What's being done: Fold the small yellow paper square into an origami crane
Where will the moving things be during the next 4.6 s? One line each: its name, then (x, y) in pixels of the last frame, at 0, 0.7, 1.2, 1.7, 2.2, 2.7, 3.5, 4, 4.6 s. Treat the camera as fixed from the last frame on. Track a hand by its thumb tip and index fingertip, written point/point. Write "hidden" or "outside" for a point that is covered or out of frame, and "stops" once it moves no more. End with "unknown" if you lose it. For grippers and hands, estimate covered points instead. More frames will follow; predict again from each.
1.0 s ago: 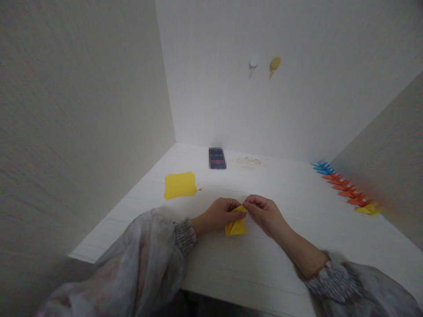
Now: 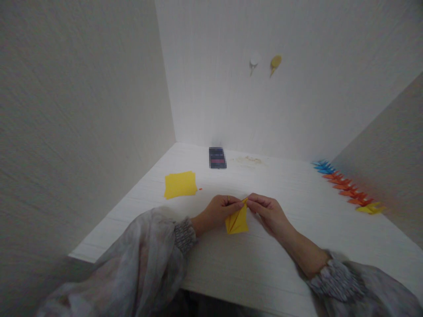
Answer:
folded yellow origami paper: (237, 219) (238, 222) (240, 223) (239, 227) (239, 227) (240, 227) (239, 238) (239, 229) (239, 227)
left hand: (245, 206)/(247, 212) (245, 207)/(247, 213) (246, 209)/(248, 214) (247, 218)/(248, 219) (248, 219)/(251, 219) (248, 219)/(251, 218) (250, 230)/(254, 229) (248, 220)/(250, 220) (247, 217)/(248, 218)
right hand: (248, 203)/(245, 204) (246, 203)/(244, 207) (246, 203)/(245, 207) (246, 209)/(242, 207) (248, 207)/(245, 209) (249, 204)/(244, 207) (252, 214)/(251, 215) (246, 207)/(247, 210) (246, 206)/(247, 210)

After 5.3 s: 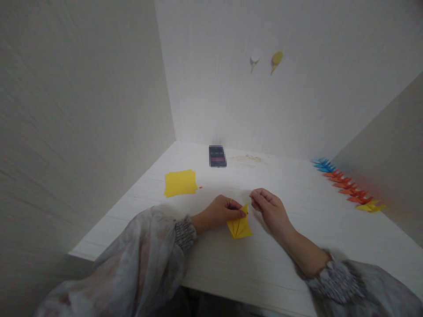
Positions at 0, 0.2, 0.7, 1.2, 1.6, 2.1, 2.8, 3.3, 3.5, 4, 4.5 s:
folded yellow origami paper: (239, 224) (238, 222) (238, 225) (238, 224) (239, 225) (238, 210) (238, 208) (235, 201) stops
left hand: (247, 215)/(247, 216) (246, 214)/(247, 215) (246, 217)/(247, 218) (246, 215)/(248, 216) (247, 216)/(247, 219) (241, 203)/(241, 201) (243, 204)/(238, 200) (238, 195)/(230, 190) (237, 194)/(228, 187) (241, 201)/(232, 187) (238, 197)/(230, 188)
right hand: (253, 193)/(251, 200) (248, 198)/(246, 204) (247, 205)/(244, 206) (248, 200)/(248, 203) (243, 204)/(247, 210) (247, 196)/(244, 204) (239, 206)/(242, 214) (239, 209)/(244, 216) (240, 209)/(244, 214) (240, 203)/(239, 213) (240, 207)/(242, 219)

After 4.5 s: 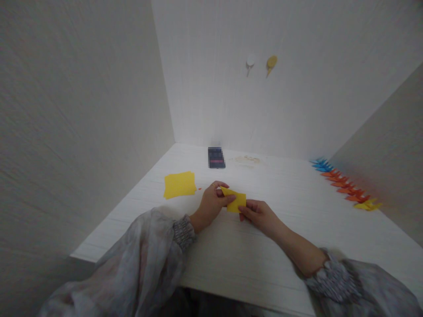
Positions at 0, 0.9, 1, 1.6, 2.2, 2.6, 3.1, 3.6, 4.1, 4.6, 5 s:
folded yellow origami paper: (235, 201) (237, 203) (237, 202) (237, 201) (239, 206) (242, 208) (241, 216) (239, 219) (238, 220) (238, 221) (240, 215)
left hand: (236, 197)/(228, 188) (219, 179)/(223, 185) (218, 178)/(224, 186) (231, 188)/(231, 191) (234, 192)/(236, 196) (233, 190)/(236, 193) (237, 195)/(240, 198) (236, 196)/(237, 200) (235, 196)/(237, 201) (235, 195)/(236, 201) (233, 192)/(237, 196)
right hand: (238, 207)/(241, 219) (243, 209)/(250, 217) (243, 209)/(249, 217) (242, 207)/(247, 216) (241, 205)/(241, 194) (244, 204)/(240, 196) (242, 207)/(236, 195) (243, 209)/(234, 196) (242, 211)/(232, 197) (240, 211)/(230, 198) (243, 201)/(239, 200)

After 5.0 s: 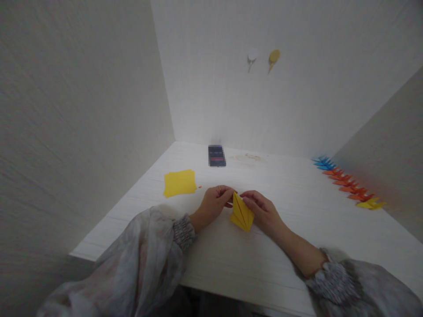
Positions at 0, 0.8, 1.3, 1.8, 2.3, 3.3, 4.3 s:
folded yellow origami paper: (241, 214) (240, 218) (238, 218) (242, 218) (243, 223) (242, 209) (241, 190)
left hand: (234, 191)/(238, 195) (239, 195)/(241, 196) (237, 192)/(236, 198) (235, 189)/(240, 196) (238, 196)/(240, 199) (239, 195)/(235, 199) (226, 179)/(230, 187)
right hand: (244, 199)/(240, 198) (239, 205)/(239, 200) (237, 208)/(238, 200) (238, 208)/(240, 198) (239, 212)/(240, 199) (240, 209)/(242, 193) (251, 198)/(250, 195)

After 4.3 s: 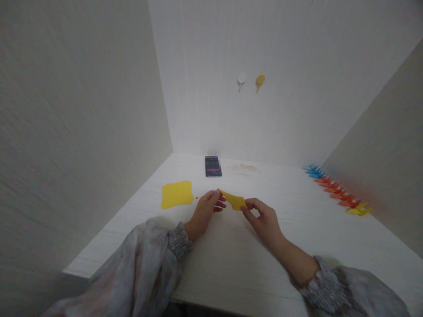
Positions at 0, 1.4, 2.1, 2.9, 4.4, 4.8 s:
folded yellow origami paper: (235, 201) (232, 204) (233, 214) stops
left hand: (219, 190)/(225, 198) (233, 210)/(232, 205) (232, 206)/(232, 205) (231, 203)/(233, 205) stops
right hand: (244, 208)/(243, 205) (237, 209)/(235, 209) (238, 213)/(238, 212) (238, 209)/(232, 205) (240, 209)/(238, 208) (239, 211)/(231, 204)

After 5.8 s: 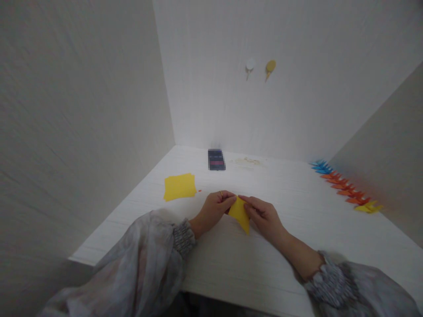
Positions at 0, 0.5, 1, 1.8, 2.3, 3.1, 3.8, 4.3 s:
right hand: (246, 206)/(236, 197) (244, 211)/(233, 201) (244, 212)/(232, 202) (245, 212)/(236, 206) (245, 214)/(235, 205) (244, 214)/(236, 197) (245, 215)/(233, 205) (244, 205)/(241, 204)

